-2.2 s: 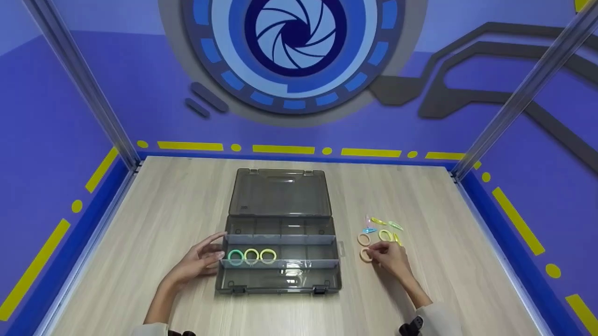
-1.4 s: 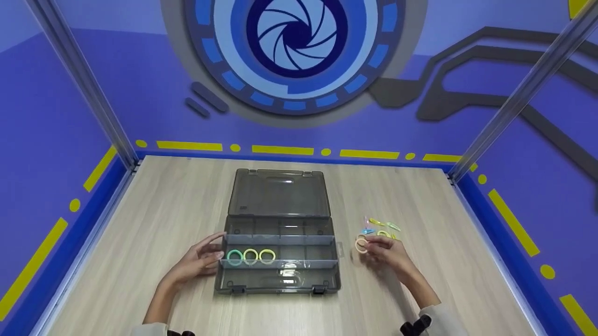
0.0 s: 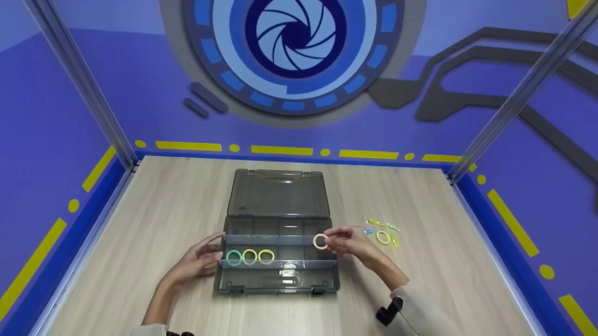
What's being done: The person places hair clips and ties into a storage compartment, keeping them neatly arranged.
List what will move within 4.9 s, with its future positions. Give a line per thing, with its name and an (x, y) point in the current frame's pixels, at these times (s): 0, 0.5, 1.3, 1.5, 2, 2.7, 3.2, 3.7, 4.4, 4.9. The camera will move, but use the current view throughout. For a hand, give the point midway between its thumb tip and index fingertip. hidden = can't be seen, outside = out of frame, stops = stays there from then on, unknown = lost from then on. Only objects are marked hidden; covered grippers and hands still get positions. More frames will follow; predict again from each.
peach hair tie: (320, 242) (306, 240) (294, 246) (289, 248) (283, 255) stops
right hand: (328, 242) (314, 241) (302, 246) (297, 248) (291, 256) (290, 256) (310, 244) (344, 232) (372, 236) (367, 241)

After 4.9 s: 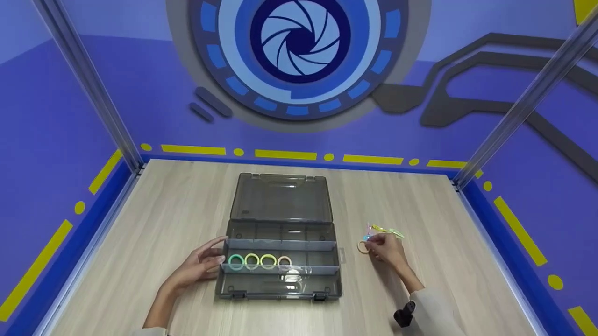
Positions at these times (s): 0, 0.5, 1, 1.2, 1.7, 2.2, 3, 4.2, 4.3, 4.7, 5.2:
peach hair tie: (363, 247) (364, 251) (365, 251) (364, 249) (359, 244) (350, 241) (320, 244) (299, 258) stops
right hand: (370, 247) (369, 250) (370, 250) (369, 249) (366, 244) (358, 240) (329, 244) (307, 259) (307, 260) (309, 260) (314, 250)

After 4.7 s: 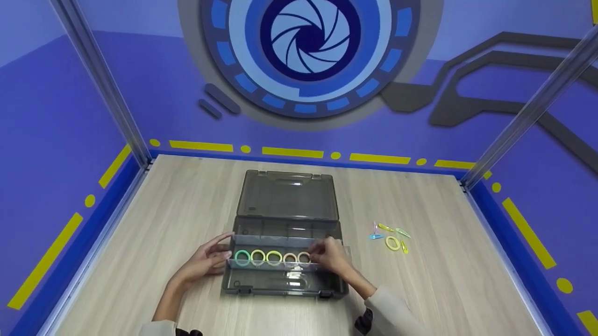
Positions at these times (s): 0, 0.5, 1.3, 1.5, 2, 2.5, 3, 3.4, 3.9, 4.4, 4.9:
yellow hair tie: (392, 243) (392, 243) (392, 243) (392, 243) (392, 244) (392, 242) (387, 249) (387, 255) (378, 250) (364, 242) (347, 240)
right hand: (314, 258) (320, 247) (378, 239) (389, 241) (398, 248) (398, 246) (396, 255) (395, 258) (385, 250) (370, 242) (356, 240)

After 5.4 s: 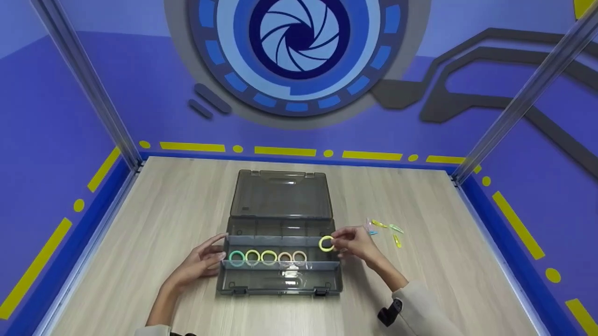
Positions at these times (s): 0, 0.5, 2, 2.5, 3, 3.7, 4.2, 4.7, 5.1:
yellow hair tie: (327, 244) (317, 248) (317, 256) stops
yellow snap hair clip: (397, 241) (397, 241) (397, 241) (397, 241) (397, 241) (397, 239) (396, 240) (390, 238) (380, 237)
right hand: (336, 243) (325, 248) (331, 249) (374, 241) (400, 241) (401, 244) (399, 244) (394, 241) (383, 238)

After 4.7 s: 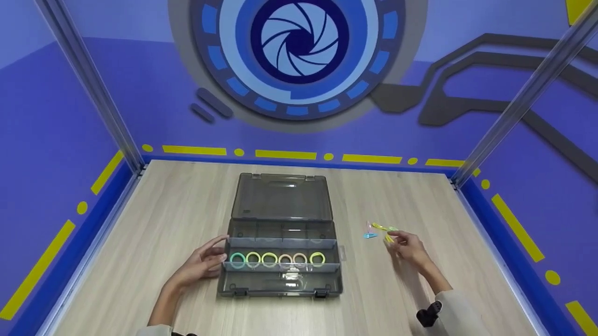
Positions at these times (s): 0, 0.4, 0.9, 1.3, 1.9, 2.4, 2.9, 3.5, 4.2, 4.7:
yellow snap hair clip: (390, 240) (379, 238) (353, 236) (334, 230) (304, 222) (275, 219) (254, 225) (245, 236) stops
right hand: (393, 244) (383, 240) (354, 239) (338, 234) (307, 225) (279, 224) (258, 230) (252, 238) (251, 239) (258, 234)

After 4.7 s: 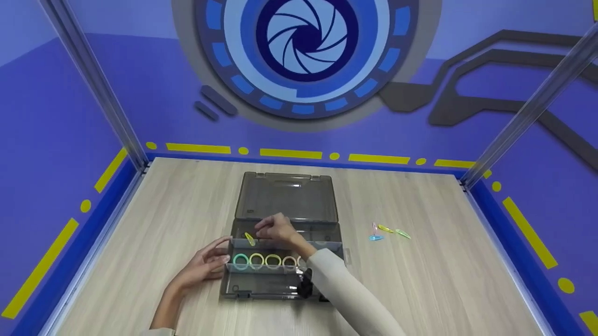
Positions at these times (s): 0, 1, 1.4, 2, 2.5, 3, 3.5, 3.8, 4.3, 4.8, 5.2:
blue snap hair clip: (376, 238) (376, 238) (376, 238) (376, 238) (373, 239) (384, 238) (389, 240) (383, 237) (364, 234) (339, 230) (314, 223)
right hand: (262, 235) (324, 213) (368, 218) (388, 245) (382, 243) (388, 247) (392, 244) (386, 240) (365, 234) (343, 232) (319, 225)

